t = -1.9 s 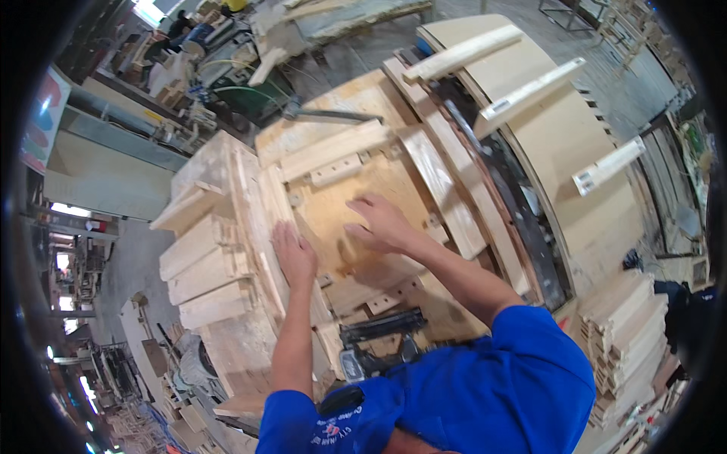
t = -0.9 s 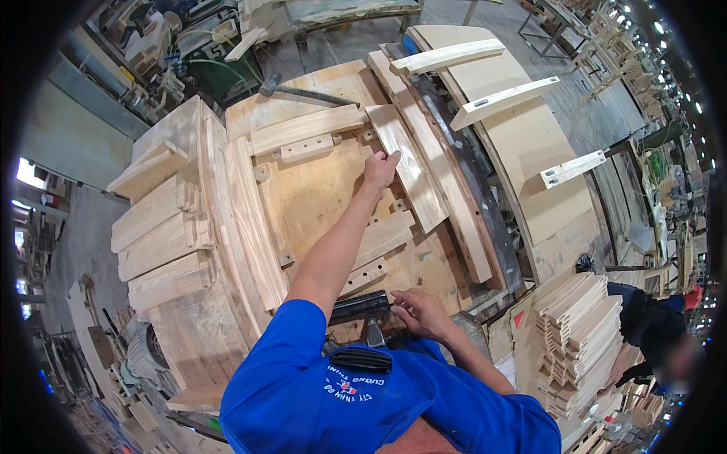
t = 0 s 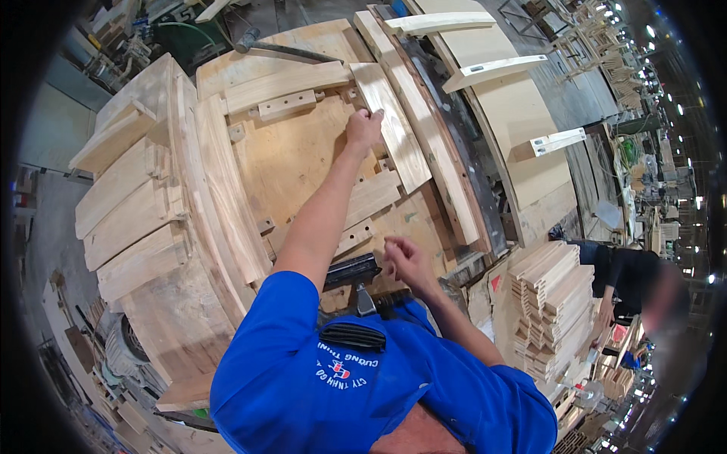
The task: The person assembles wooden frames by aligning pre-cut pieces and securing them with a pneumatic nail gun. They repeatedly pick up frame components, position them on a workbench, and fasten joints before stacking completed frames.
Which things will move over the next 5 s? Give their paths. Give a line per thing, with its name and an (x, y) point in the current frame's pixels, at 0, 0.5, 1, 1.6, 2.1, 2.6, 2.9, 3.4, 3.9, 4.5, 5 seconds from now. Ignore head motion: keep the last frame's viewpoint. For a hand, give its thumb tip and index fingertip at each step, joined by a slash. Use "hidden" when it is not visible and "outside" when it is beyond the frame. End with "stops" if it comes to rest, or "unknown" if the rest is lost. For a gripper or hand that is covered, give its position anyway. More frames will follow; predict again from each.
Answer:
pale wooden side piece: (393, 125) (388, 120) (387, 116) (388, 119) (385, 118) (375, 117) stops
left hand: (383, 110)/(381, 121) (380, 104)/(376, 116) (378, 99)/(375, 112) (379, 103)/(376, 116) (377, 102)/(373, 115) (362, 190)/(346, 178) (372, 219)/(341, 179) (363, 227)/(340, 181) stops
right hand: (387, 245)/(384, 242) (385, 190)/(384, 201) (384, 189)/(384, 202) (385, 192)/(385, 208) (384, 191)/(385, 210) (364, 259)/(370, 264) (349, 294)/(358, 288) (342, 313)/(347, 295) stops

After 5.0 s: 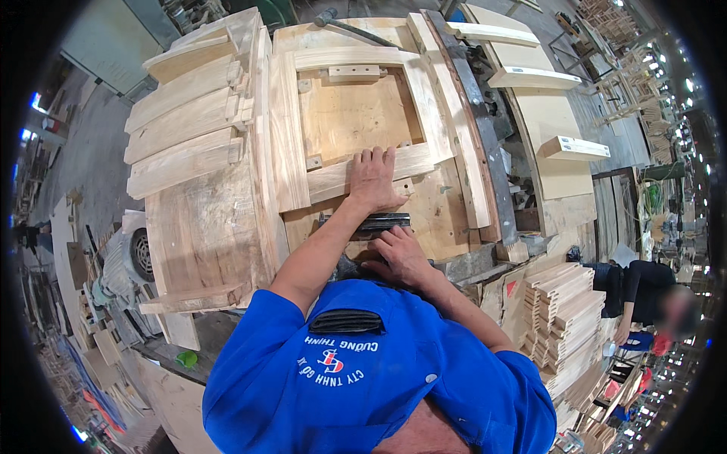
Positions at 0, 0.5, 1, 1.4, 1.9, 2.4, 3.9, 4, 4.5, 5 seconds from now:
pneumatic nail gun: (363, 238) (363, 238) (363, 238) (370, 239) (427, 225) (470, 170) (434, 62) (434, 62) (375, 47) (320, 52)
left hand: (403, 195)/(391, 147) (403, 195)/(391, 147) (405, 195)/(392, 146) (404, 196)/(391, 145) (387, 143)/(376, 139) (459, 192)/(452, 195) (425, 80)/(429, 89) (426, 80)/(427, 88) (366, 71)/(366, 75) (318, 70)/(326, 76)
right hand: (368, 266)/(376, 251) (368, 267)/(373, 250) (365, 272)/(369, 254) (360, 277)/(354, 245) (424, 226)/(417, 220) (491, 146)/(462, 155) (437, 35)/(425, 51) (435, 34)/(425, 51) (375, 18)/(365, 40) (313, 25)/(309, 48)

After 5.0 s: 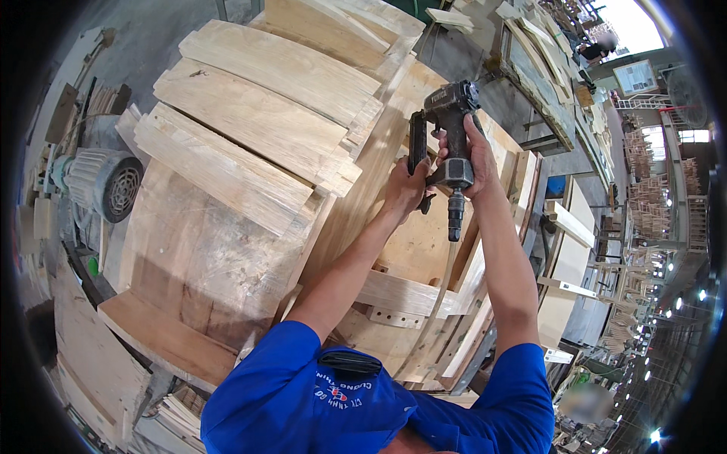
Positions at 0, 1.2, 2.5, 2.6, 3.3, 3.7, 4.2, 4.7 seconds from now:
pneumatic nail gun: (445, 138) (387, 292) (354, 344) (351, 343) (356, 346) stops
square wooden frame: (415, 221) (415, 221) (415, 221) (415, 221) (428, 221) (432, 216) (469, 269) (511, 324)
left hand: (429, 156)/(429, 164) (376, 316)/(372, 307) (303, 345)/(292, 328) (306, 347)/(290, 328) (314, 354)/(290, 322) (303, 342)/(289, 324) (384, 331)/(384, 327) (392, 371)/(400, 360)
right hand: (469, 113)/(444, 129) (406, 280)/(380, 291) (338, 366)/(342, 333) (335, 365)/(339, 333) (464, 281)/(478, 277) (493, 255)/(489, 258) (519, 308)/(508, 295) (523, 394)/(523, 377)

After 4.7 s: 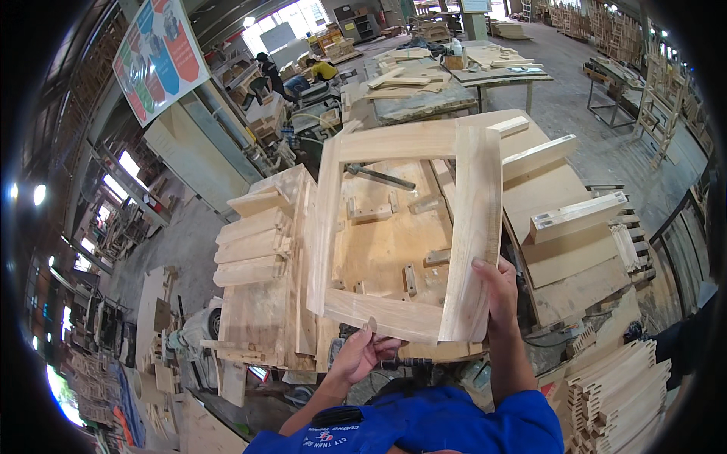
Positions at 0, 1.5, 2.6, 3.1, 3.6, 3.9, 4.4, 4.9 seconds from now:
square wooden frame: (400, 233) (419, 207) (210, 406) (213, 439) stops
left hand: (369, 328)/(387, 325) (367, 312)/(374, 305) outside outside outside (290, 453)/outside (312, 432)/(313, 435) (390, 413)/(386, 415)
right hand: (477, 263)/(466, 253) (507, 293)/(482, 274) (234, 420)/(231, 408) (217, 447)/(219, 443) (259, 450)/(267, 450) (313, 418)/(319, 417) (349, 423)/(354, 424) (442, 390)/(441, 393)

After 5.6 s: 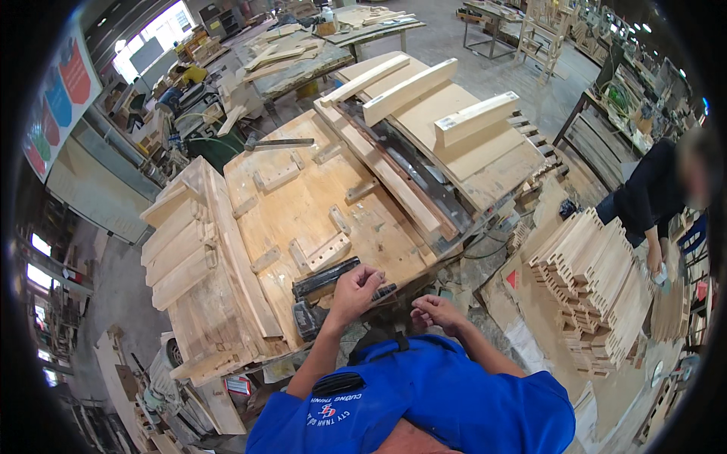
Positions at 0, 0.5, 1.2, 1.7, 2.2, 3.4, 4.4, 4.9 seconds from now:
mortised wooden side piece: (410, 91) (410, 91) (410, 91) (407, 95) (357, 162) (253, 240) stops
tenoned wooden rail: (184, 279) (184, 279) (184, 279) (184, 279) (184, 279) (184, 279) (313, 248) (327, 235)
left hand: (380, 274)/(382, 278) (356, 200)/(358, 200) (381, 135)/(365, 128) (368, 138)/(361, 134) (316, 233)/(311, 219) (254, 303)/(249, 300) (302, 296)/(305, 288) (275, 299)/(283, 302)
right hand: (417, 302)/(415, 307) (391, 257)/(385, 261) (396, 216)/(387, 221) (391, 198)/(382, 203) (364, 164)/(361, 162) (221, 258)/(225, 246) (319, 253)/(294, 250) (337, 246)/(315, 227)

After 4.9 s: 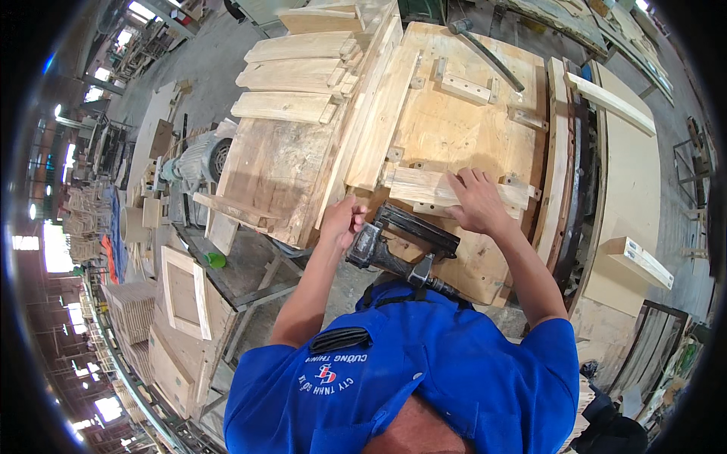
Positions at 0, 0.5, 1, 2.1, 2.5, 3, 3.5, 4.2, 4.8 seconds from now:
tenoned wooden rail: (454, 191) (453, 181) (444, 181) (444, 175) (441, 175) (444, 172) (444, 176) (454, 183) (453, 185)
left hand: (353, 193)/(358, 202) (364, 180)/(367, 188) (369, 175)/(375, 185) (360, 207)/(369, 216) (355, 292)/(359, 295) (389, 284)/(396, 286) (372, 281)/(367, 287) (358, 184)/(364, 189) (360, 179)/(364, 184)
right hand: (453, 210)/(452, 174) (443, 200)/(440, 166) (446, 197)/(438, 164) (453, 192)/(444, 161) (451, 193)/(443, 160) (450, 190)/(444, 158) (451, 194)/(445, 164) (443, 196)/(442, 165) (441, 198)/(441, 168)

